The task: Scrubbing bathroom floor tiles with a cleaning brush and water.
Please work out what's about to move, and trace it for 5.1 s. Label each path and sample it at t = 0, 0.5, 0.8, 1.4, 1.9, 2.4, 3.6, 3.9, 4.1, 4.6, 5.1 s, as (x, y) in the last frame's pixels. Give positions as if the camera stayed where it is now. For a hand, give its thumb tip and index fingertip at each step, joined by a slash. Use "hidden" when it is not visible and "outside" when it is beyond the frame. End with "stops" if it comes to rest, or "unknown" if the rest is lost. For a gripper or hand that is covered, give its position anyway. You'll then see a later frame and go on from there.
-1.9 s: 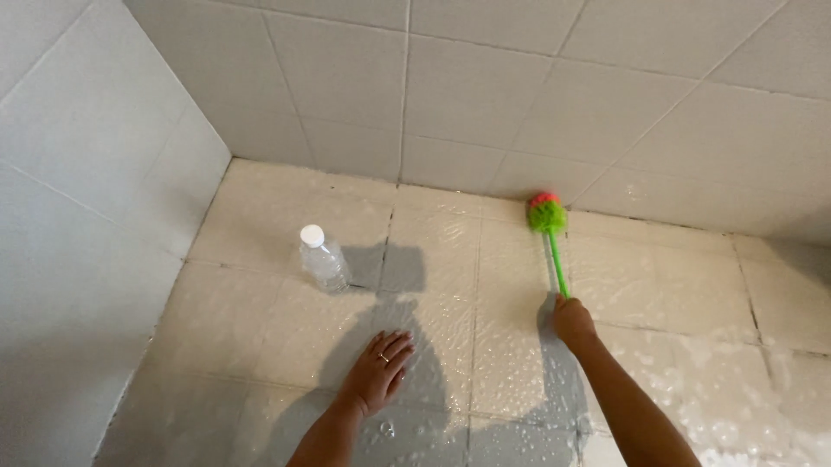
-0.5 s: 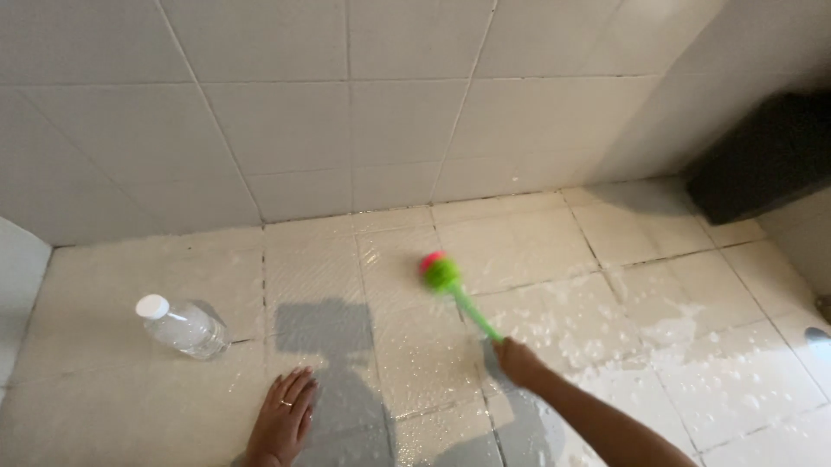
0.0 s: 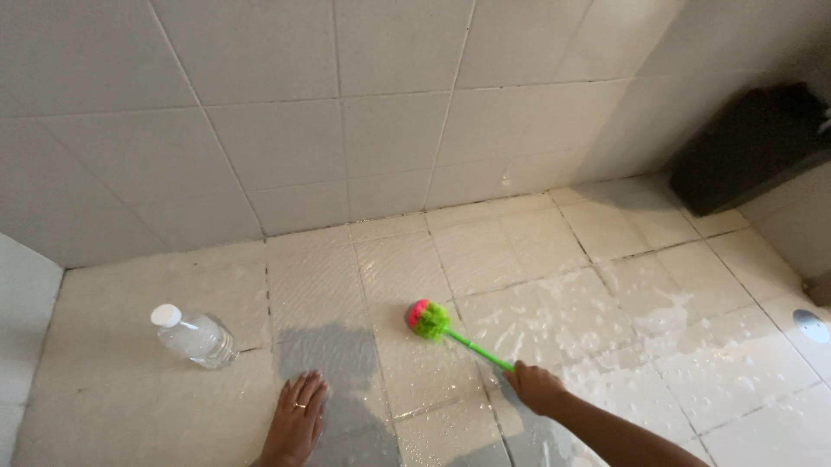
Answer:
green toilet brush with pink tip: (456, 336) (545, 281) (465, 289) (477, 232) (433, 246) (417, 299) (474, 294) (530, 264) (455, 343) (504, 322) (573, 283)
left hand: (320, 412)/(323, 384) (355, 390)/(353, 365) (367, 385)/(366, 363) (369, 383)/(374, 357) (370, 384)/(373, 357) (371, 378)/(374, 354) stops
right hand: (513, 367)/(525, 364) (553, 326)/(556, 339) (507, 326)/(517, 330) (486, 279)/(491, 283) (462, 292)/(473, 297) (465, 331)/(475, 331) (508, 350)/(511, 343) (532, 313)/(540, 328) (502, 363)/(514, 365) (548, 352)/(560, 358) (582, 327)/(588, 345)

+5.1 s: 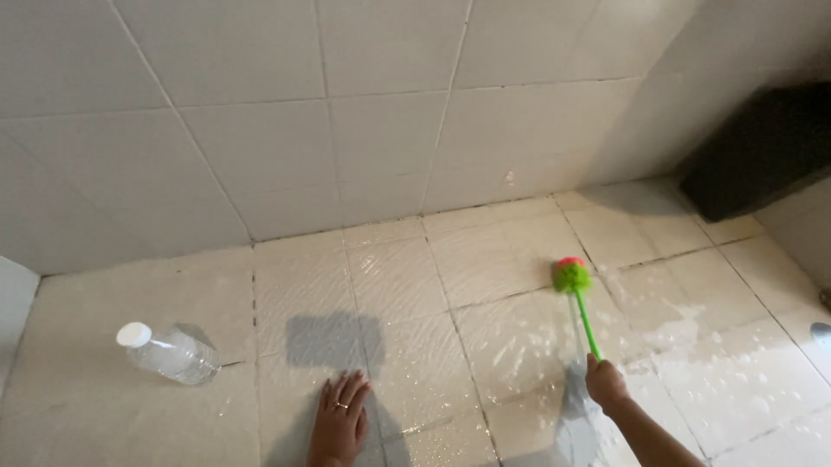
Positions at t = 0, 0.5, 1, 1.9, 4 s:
green toilet brush with pink tip: (580, 305) (586, 307) (546, 325) (507, 323) (585, 287)
right hand: (589, 353)/(595, 371) (588, 353)/(592, 371) (573, 383)/(582, 395) (545, 374)/(555, 384) (568, 334)/(574, 348)

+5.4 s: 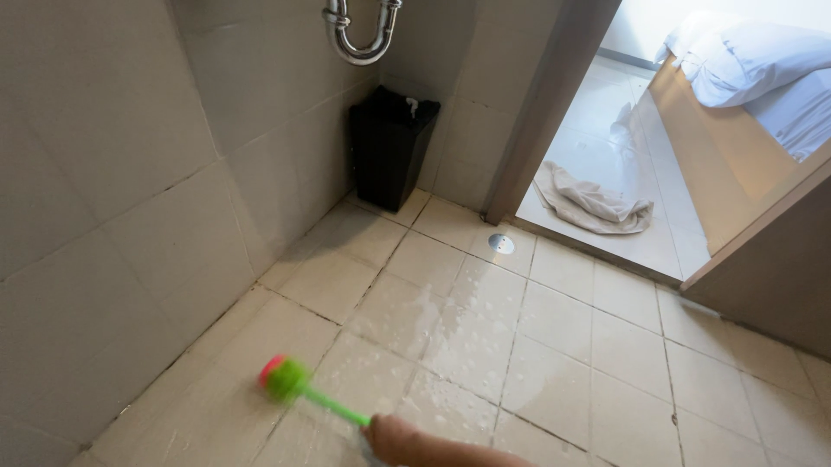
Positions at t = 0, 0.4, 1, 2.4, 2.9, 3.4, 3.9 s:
green toilet brush with pink tip: (314, 394) (317, 380) (320, 397) (303, 307) (322, 311) (330, 347) (337, 419)
right hand: (367, 419)/(383, 423) (367, 412)/(383, 416) (377, 414)/(393, 411) (318, 364)/(334, 373) (342, 360)/(360, 366) (375, 395)/(384, 392) (402, 442)/(414, 431)

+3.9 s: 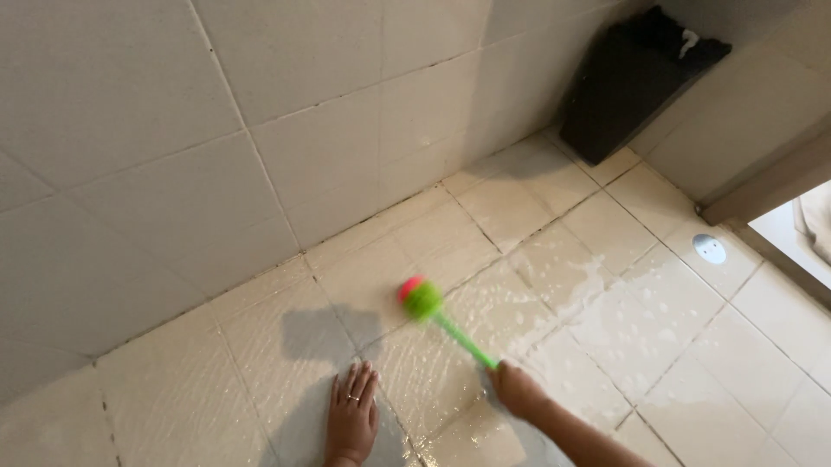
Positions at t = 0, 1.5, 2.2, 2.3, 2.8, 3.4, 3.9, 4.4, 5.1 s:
green toilet brush with pink tip: (447, 324) (534, 364) (614, 346) (522, 376) (461, 360) (554, 296) (550, 275) (513, 291) (484, 245)
left hand: (374, 400)/(374, 371) (366, 396)/(369, 368) (369, 394)/(372, 366) (368, 395)/(371, 366) (369, 396)/(371, 366) (370, 397)/(372, 368) (363, 397)/(366, 367) (358, 387)/(360, 374) (383, 371)/(357, 346)
right hand: (494, 374)/(507, 372) (585, 404)/(598, 419) (632, 408)/(638, 426) (590, 414)/(601, 420) (523, 382)/(539, 389) (555, 355)/(563, 369) (536, 331)/(543, 347) (535, 338)/(539, 343) (483, 287)/(485, 297)

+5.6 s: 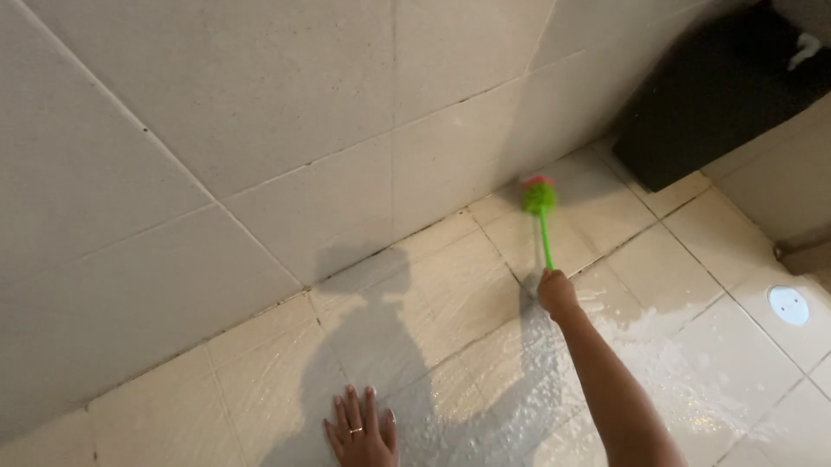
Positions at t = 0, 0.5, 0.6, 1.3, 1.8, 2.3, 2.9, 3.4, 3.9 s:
green toilet brush with pink tip: (543, 223) (548, 250) (445, 324) (566, 293) (584, 287) (598, 309) (504, 396) (376, 417) outside
left hand: (389, 413)/(367, 389) (388, 409)/(370, 385) (386, 408)/(368, 384) (378, 405)/(362, 380) (378, 406)/(362, 380) (379, 405)/(364, 379) (373, 395)/(360, 370) (319, 458)/(305, 427) (357, 443)/(351, 413)
right hand: (540, 270)/(545, 282) (546, 305)/(553, 318) (486, 375)/(501, 373) (569, 353)/(577, 367) (574, 360)/(579, 368) (594, 374)/(601, 393) outside (451, 455)/(457, 448) outside

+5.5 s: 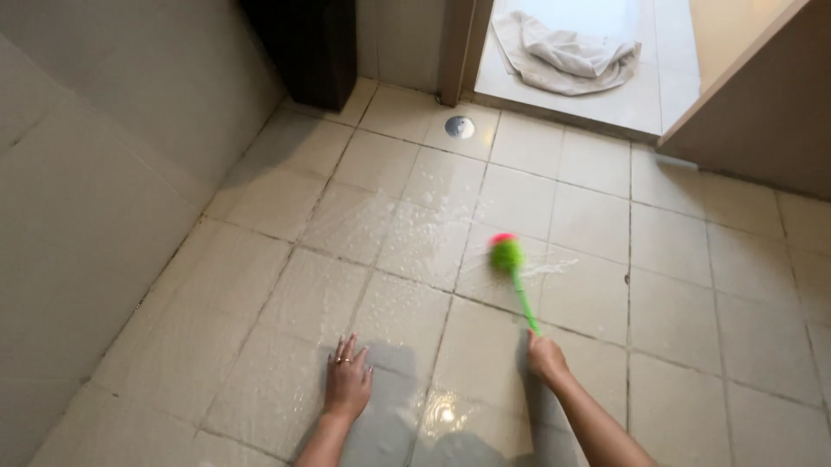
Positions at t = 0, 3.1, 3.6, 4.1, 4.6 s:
green toilet brush with pink tip: (517, 283) (576, 345) (623, 358) (555, 343) (488, 323)
left hand: (368, 369)/(362, 349) (452, 217)/(463, 203) (435, 247)/(467, 214) (436, 255)/(473, 212) (434, 257)/(472, 212)
right hand: (517, 337)/(524, 356) (564, 390)/(566, 406) (581, 385)/(574, 404) (536, 391)/(536, 408) (496, 372)/(504, 388)

